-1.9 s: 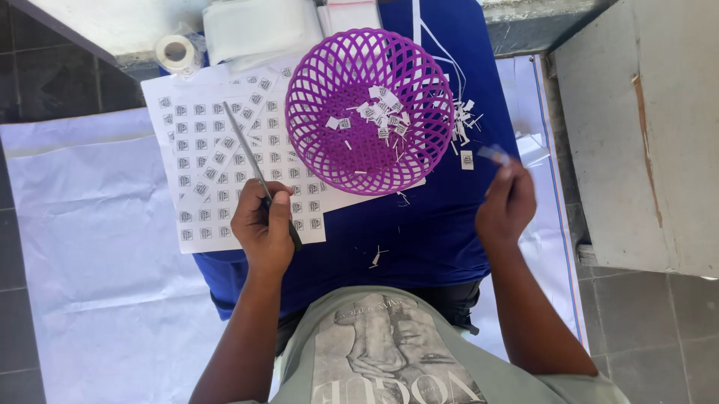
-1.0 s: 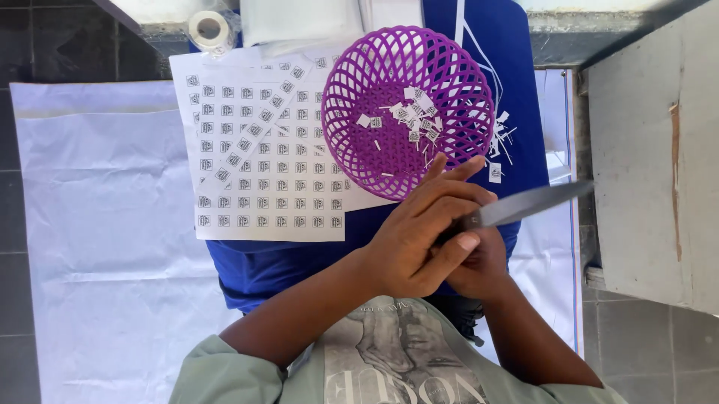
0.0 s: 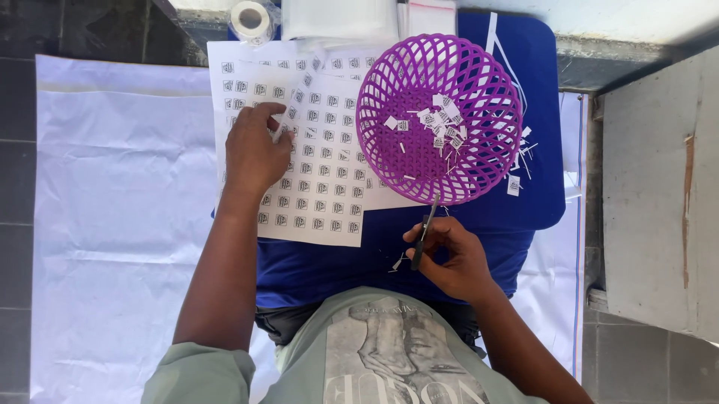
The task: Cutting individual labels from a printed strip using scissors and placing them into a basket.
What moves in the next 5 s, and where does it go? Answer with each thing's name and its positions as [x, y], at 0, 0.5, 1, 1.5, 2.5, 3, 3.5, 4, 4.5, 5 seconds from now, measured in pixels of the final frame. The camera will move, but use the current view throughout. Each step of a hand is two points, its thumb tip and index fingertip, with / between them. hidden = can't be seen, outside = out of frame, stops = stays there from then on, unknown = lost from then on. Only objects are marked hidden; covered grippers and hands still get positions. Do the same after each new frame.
black-handled scissors: [428, 224] [541, 201] [556, 149] [590, 163] [610, 175] [514, 212] [515, 209] [508, 206] [507, 209] [514, 208]
printed label strip: [290, 118] [439, 152] [472, 214] [475, 186] [522, 140] [512, 128] [510, 134] [500, 136] stops
left hand: [285, 134]/[279, 110] [389, 161]/[402, 153] [433, 221]/[444, 213] [456, 187]/[473, 181] [533, 142]/[539, 140] [536, 133]/[542, 124] [529, 141]/[538, 132] [516, 143]/[523, 135] stops
right hand: [409, 251]/[417, 231] [479, 211]/[495, 207] [496, 165]/[508, 175] [527, 174]/[530, 178] [537, 166]/[554, 175] [488, 244]/[490, 230] [492, 238]/[489, 233] [483, 225]/[489, 234] [485, 228]/[482, 234] [496, 225]/[488, 234]

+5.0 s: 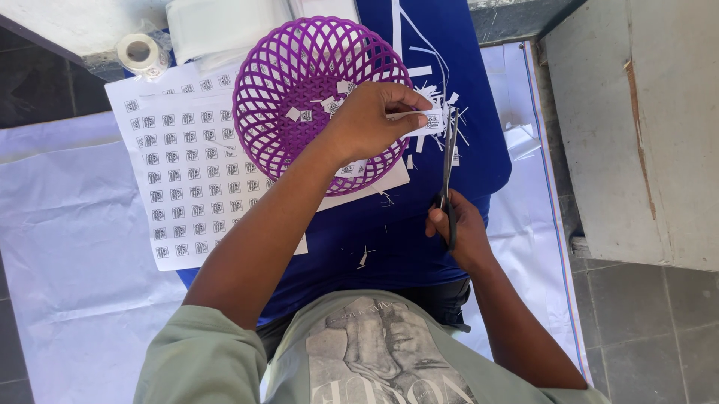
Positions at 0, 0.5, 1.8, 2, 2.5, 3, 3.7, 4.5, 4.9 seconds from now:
black-handled scissors: [446, 182] [440, 183] [444, 182] [449, 182] [462, 189] [454, 197] [455, 201] [451, 196] [473, 187]
printed label strip: [400, 117] [398, 119] [402, 121] [416, 118] [400, 155] [392, 160] [405, 164] [408, 155] [423, 151]
left hand: [419, 117]/[428, 108] [421, 121]/[428, 112] [425, 123]/[432, 112] [424, 111]/[435, 93] [386, 142]/[386, 101] [372, 151]/[379, 105] [387, 157]/[390, 113] [402, 137]/[406, 116] [414, 137]/[415, 107]
right hand: [429, 203]/[430, 213] [420, 213]/[429, 222] [424, 203]/[434, 224] [426, 205]/[435, 219] [432, 231]/[439, 214] [421, 249]/[431, 219] [422, 253]/[431, 225] [426, 246]/[438, 221] [430, 223]/[443, 205]

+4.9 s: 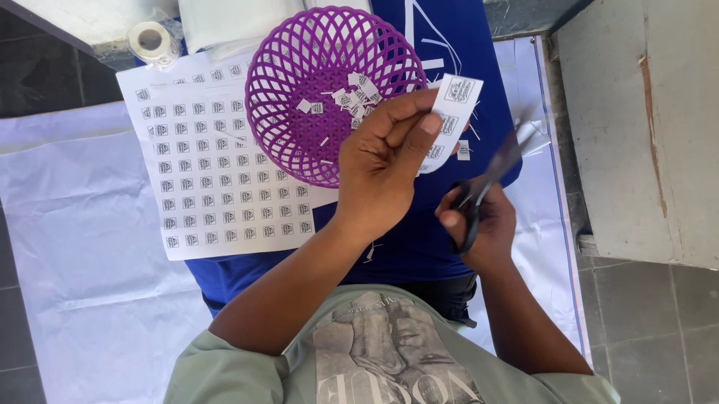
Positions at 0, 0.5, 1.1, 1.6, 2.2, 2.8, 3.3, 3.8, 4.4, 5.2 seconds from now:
black-handled scissors: [488, 180] [524, 171] [530, 57] [439, 188] [437, 201] [444, 198] [446, 199] [447, 203] [457, 211] [462, 213]
printed label strip: [442, 140] [442, 151] [431, 112] [377, 82] [386, 70] [408, 86] [412, 91] [411, 97] [436, 114] [438, 121]
left hand: [433, 126]/[435, 96] [432, 133]/[436, 108] [422, 200]/[424, 184] [388, 125]/[385, 100] [399, 127]/[393, 98] [407, 137]/[405, 117] [410, 138]/[408, 117] [411, 143]/[409, 119] [437, 168]/[438, 146] [440, 176]/[438, 159]
right hand: [444, 214]/[456, 197] [435, 172]/[462, 164] [443, 67]/[472, 66] [417, 237]/[427, 199] [416, 249]/[424, 220] [424, 253]/[431, 230] [429, 255]/[436, 234] [430, 260]/[436, 237] [441, 270]/[440, 233] [443, 278]/[435, 229]

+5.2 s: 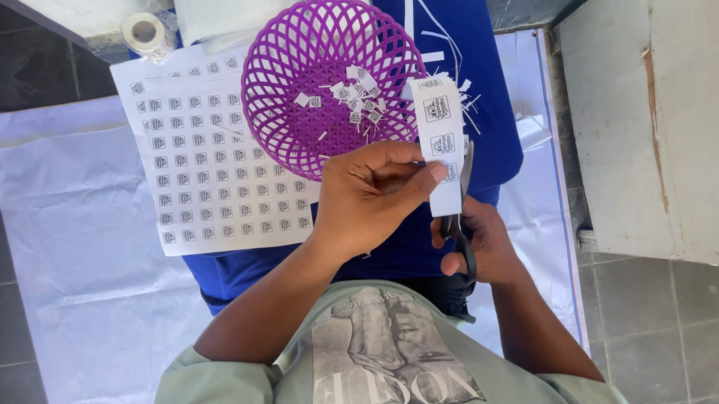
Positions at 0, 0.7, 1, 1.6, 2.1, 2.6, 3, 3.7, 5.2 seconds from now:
black-handled scissors: [462, 209] [460, 210] [458, 207] [460, 210] [457, 209] [462, 209] [462, 208] [466, 208] [451, 189]
printed label strip: [438, 114] [433, 120] [429, 120] [433, 135] [429, 142] [437, 144] [437, 148] [439, 144] [427, 130]
left hand: [440, 171]/[438, 154] [438, 176]/[436, 158] [436, 159]/[432, 140] [437, 170]/[433, 167] [427, 173]/[423, 170] [432, 177]/[428, 177] [434, 180]/[433, 178] [441, 177]/[434, 174] [423, 147]/[421, 146]
right hand: [442, 275]/[435, 225] [441, 278]/[441, 237] [442, 276]/[445, 239] [442, 282]/[437, 236] [435, 273]/[444, 239] [436, 273]/[436, 227] [439, 272]/[446, 234] [443, 271]/[442, 224] [436, 241]/[451, 219]

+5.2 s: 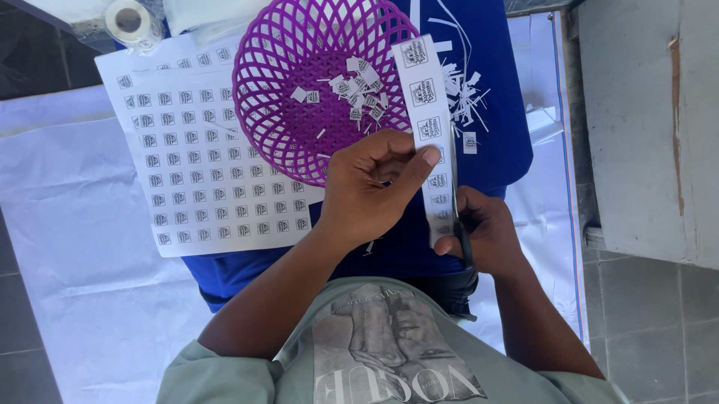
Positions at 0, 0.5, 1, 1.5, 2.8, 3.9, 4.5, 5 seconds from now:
black-handled scissors: [455, 195] [456, 193] [452, 195] [452, 197] [454, 127] [478, 136] [468, 135] [431, 220]
printed label strip: [430, 139] [432, 144] [432, 172] [433, 180] [443, 133] [407, 141] [364, 170] [374, 147]
left hand: [426, 157]/[424, 156] [426, 158]/[422, 157] [422, 167]/[421, 164] [427, 178]/[427, 172] [436, 82]/[439, 89] [391, 95]/[402, 93] [365, 209]/[372, 210] [386, 196]/[388, 179]
right hand: [437, 250]/[454, 226] [434, 248]/[452, 223] [428, 250]/[449, 225] [429, 244]/[448, 224] [436, 159]/[451, 172] [420, 174]/[442, 164] [379, 175]/[407, 157] [421, 288]/[405, 230]

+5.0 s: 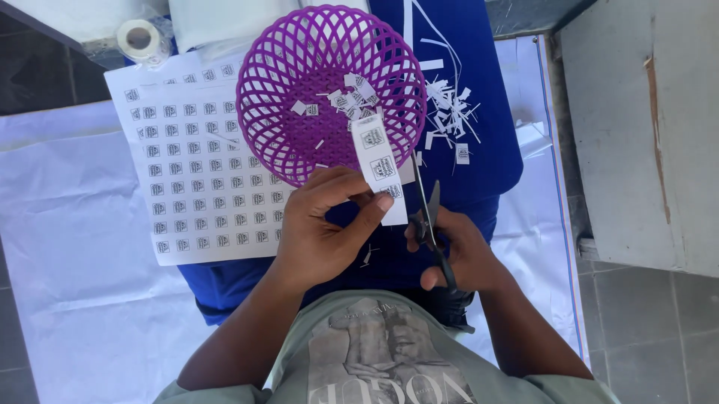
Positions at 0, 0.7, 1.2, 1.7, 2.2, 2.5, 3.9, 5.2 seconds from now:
black-handled scissors: [428, 222] [413, 239] [411, 239] [416, 235] [416, 240] [417, 226] [434, 185] [430, 186]
printed label strip: [374, 148] [358, 161] [353, 162] [363, 159] [363, 160] [347, 159] [368, 148] [361, 147]
left hand: [386, 194]/[387, 178] [381, 212]/[374, 179] [372, 215]/[362, 180] [381, 211]/[371, 175] [384, 210]/[368, 176] [377, 193]/[368, 176] [401, 158]/[397, 153] [403, 151]/[399, 155]
right hand: [420, 288]/[403, 233] [402, 310]/[378, 236] [402, 315]/[389, 257] [405, 306]/[400, 258] [411, 316]/[396, 260] [402, 298]/[390, 241] [405, 226]/[414, 228] [404, 226]/[409, 227]

